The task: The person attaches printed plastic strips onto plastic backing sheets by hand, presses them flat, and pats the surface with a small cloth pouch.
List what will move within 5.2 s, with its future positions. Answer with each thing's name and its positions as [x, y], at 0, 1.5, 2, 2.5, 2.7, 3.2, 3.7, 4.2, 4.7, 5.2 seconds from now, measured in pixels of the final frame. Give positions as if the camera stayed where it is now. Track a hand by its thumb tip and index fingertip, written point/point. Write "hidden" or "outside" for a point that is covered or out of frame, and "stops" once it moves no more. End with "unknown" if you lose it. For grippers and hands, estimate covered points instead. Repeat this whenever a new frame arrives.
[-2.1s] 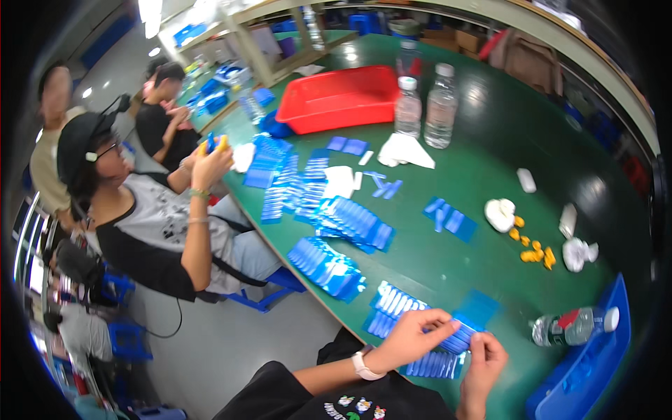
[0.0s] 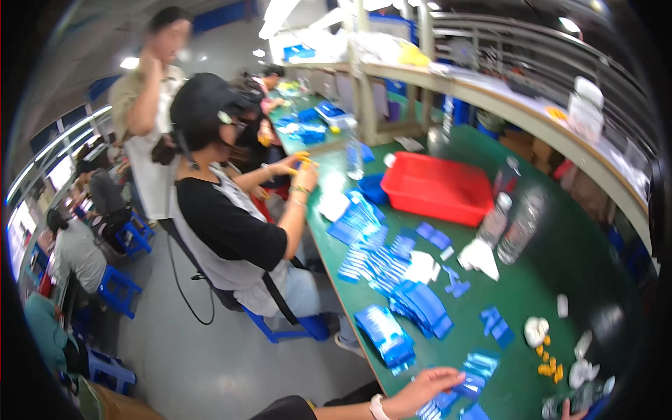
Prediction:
blue plastic backing sheet with strips: [476, 375] [472, 391] [469, 392] [472, 392] [473, 394] [485, 398] [500, 399] hidden hidden hidden
printed blue plastic strip: hidden [503, 385] [509, 379] [506, 379] [511, 382] [518, 390] [527, 399] [537, 405] stops
left hand: [456, 370]/[462, 374] [459, 393]/[459, 393] [456, 395]/[456, 395] [460, 397]/[460, 394] [462, 399]/[462, 397] [469, 401]/[465, 401] [483, 396]/[474, 399] [494, 399]/[486, 400] stops

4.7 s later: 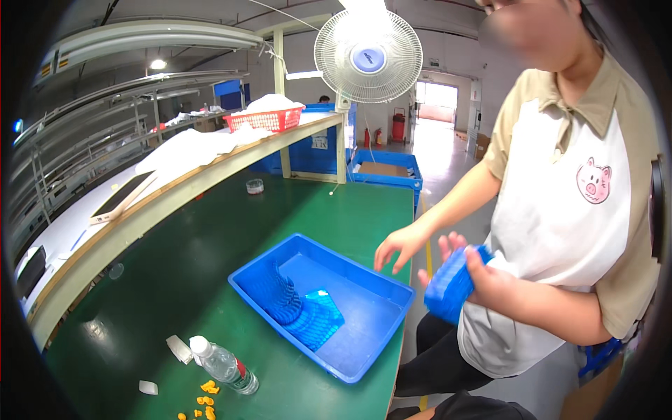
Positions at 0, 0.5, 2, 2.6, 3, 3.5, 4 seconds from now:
printed blue plastic strip: outside outside [270, 409] [270, 413] [274, 408] [270, 404] [269, 399]
right hand: outside outside outside/[281, 418] outside outside outside/[284, 416] outside/[280, 406]

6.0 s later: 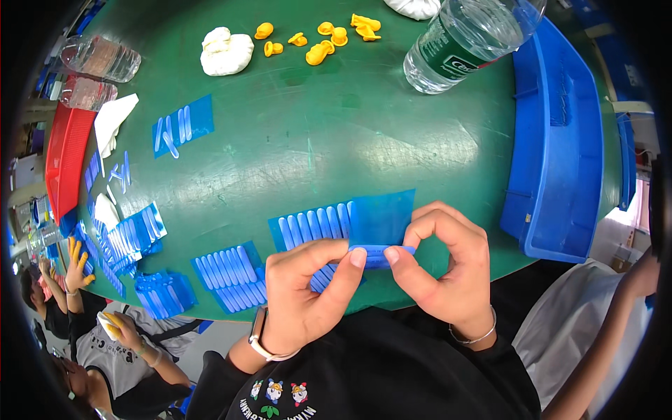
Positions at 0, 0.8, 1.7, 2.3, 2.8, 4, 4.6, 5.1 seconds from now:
blue plastic backing sheet with strips: [379, 231] [370, 230] [366, 228] [366, 232] [163, 273] [156, 308] [193, 284] [243, 271]
printed blue plastic strip: [380, 251] [369, 246] [363, 240] [364, 241] [165, 277] [159, 312] [197, 291] [247, 284]
printed blue plastic strip: [111, 194] [111, 194] [111, 194] [111, 194] [111, 194] hidden [233, 272] [275, 261]
left hand: [356, 258]/[356, 251] [345, 251]/[342, 247] [336, 247]/[338, 239] [336, 249]/[335, 239] [160, 282]/[169, 279] [156, 322]/[158, 317] [182, 305]/[189, 298] [242, 306]/[233, 280]
right hand: [395, 252]/[418, 247] [395, 257]/[397, 243] [393, 258]/[397, 255] [385, 249]/[386, 244] [235, 198]/[239, 180] [111, 207]/[103, 198] [255, 313]/[237, 289] [305, 273]/[285, 241]

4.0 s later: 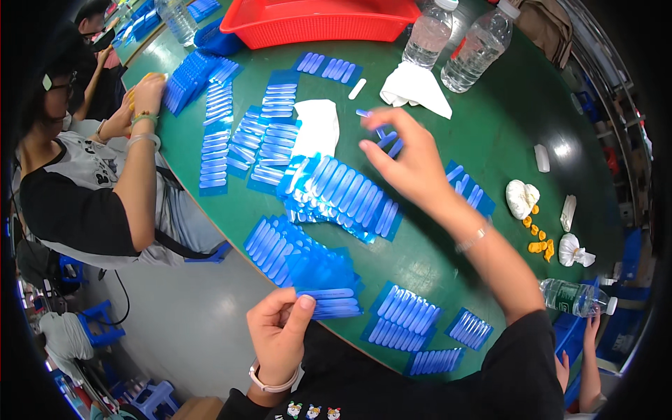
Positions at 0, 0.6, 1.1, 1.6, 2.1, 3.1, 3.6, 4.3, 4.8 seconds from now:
blue plastic backing sheet with strips: [323, 287] [428, 313] [470, 330] [472, 343] [473, 343] [472, 342] [471, 340] [381, 303] [353, 290]
printed blue plastic strip: [326, 294] [426, 320] [466, 338] [469, 348] [470, 350] [472, 352] [470, 343] hidden hidden
printed blue plastic strip: hidden [466, 327] [494, 335] [468, 343] [462, 345] [459, 343] [461, 336] hidden hidden
left hand: [305, 298]/[306, 292] [409, 322]/[411, 320] [456, 349]/[459, 330] [459, 350]/[462, 333] [462, 349]/[460, 342] [463, 346]/[460, 343] [463, 338]/[460, 334] [379, 304]/[366, 318] [342, 290]/[331, 311]
right hand: [368, 150]/[373, 134] [460, 357]/[467, 339] [503, 348]/[511, 331] [482, 354]/[499, 339] [479, 352]/[497, 342] [481, 352]/[482, 348] [476, 349]/[477, 352] [363, 139]/[368, 127] [330, 142]/[344, 113]

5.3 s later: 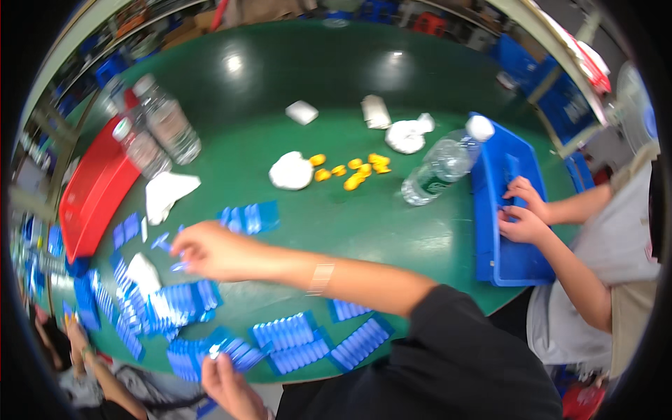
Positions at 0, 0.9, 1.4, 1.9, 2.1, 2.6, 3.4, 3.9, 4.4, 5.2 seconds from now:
blue plastic backing sheet with strips: [231, 351] [335, 335] [335, 338] [340, 334] [339, 326] [335, 324] [330, 321] [332, 322] [332, 317] [320, 317]
printed blue plastic strip: hidden hidden [336, 337] [340, 329] [342, 325] [336, 323] hidden hidden hidden [325, 322]
printed blue plastic strip: hidden hidden hidden hidden hidden [336, 321] hidden hidden hidden [321, 319]
printed blue plastic strip: [181, 265] [341, 329] [362, 310] [348, 302] [354, 293] [336, 313] [333, 316] [331, 317] [331, 316] [318, 318]
left hand: [225, 351]/[230, 362] [333, 343]/[326, 329] [308, 343]/[323, 348] [316, 333]/[329, 333] [322, 328]/[324, 317] [312, 325]/[316, 313] [322, 333]/[320, 327] [318, 332]/[315, 328] [320, 331]/[316, 325] [307, 334]/[304, 332]
right hand: [195, 268]/[184, 253] [361, 331]/[358, 320] [369, 311]/[357, 302] [367, 306]/[366, 293] [375, 308]/[378, 296] [356, 307]/[362, 282] [350, 311]/[355, 296] [354, 299]/[362, 273] [348, 309]/[347, 303] [338, 310]/[338, 309]

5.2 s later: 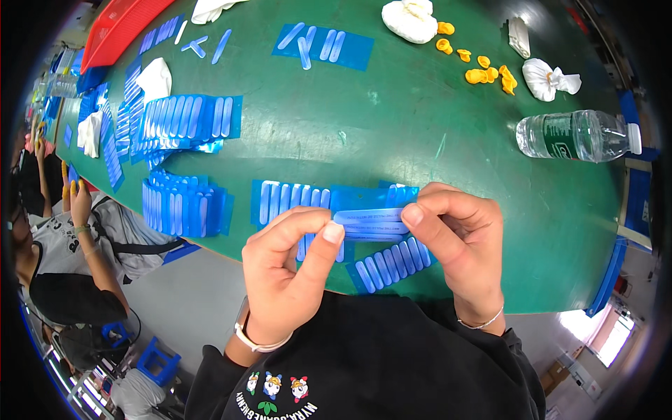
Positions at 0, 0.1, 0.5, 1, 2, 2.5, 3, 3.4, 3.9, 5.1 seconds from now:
blue plastic backing sheet with strips: [370, 214] [372, 213] [359, 208] [362, 214] [359, 204] [363, 209] [368, 210] [371, 210] [377, 216] [366, 226]
printed blue plastic strip: [373, 227] [372, 225] [361, 223] [363, 210] [362, 210] [364, 213] [368, 212] [373, 212] [378, 207] [338, 221]
printed blue plastic strip: [369, 215] [371, 211] [358, 210] [361, 194] [360, 195] [364, 198] [368, 197] [371, 197] [377, 192] [321, 224]
left hand: [336, 232]/[332, 225] [337, 232]/[333, 225] [333, 210]/[331, 208] [321, 222]/[329, 218] [337, 226]/[335, 221] [340, 225]/[338, 218] [343, 229]/[342, 226] [362, 241]/[355, 234] [363, 236]/[350, 246] [359, 245]/[360, 233]
right hand: [405, 219]/[403, 217] [404, 218]/[401, 216] [390, 222]/[393, 223] [392, 230]/[391, 226] [389, 224]/[388, 218] [390, 227]/[389, 222] [395, 218]/[391, 219] [402, 217]/[397, 218] [408, 214]/[402, 216] [393, 255]/[408, 194]

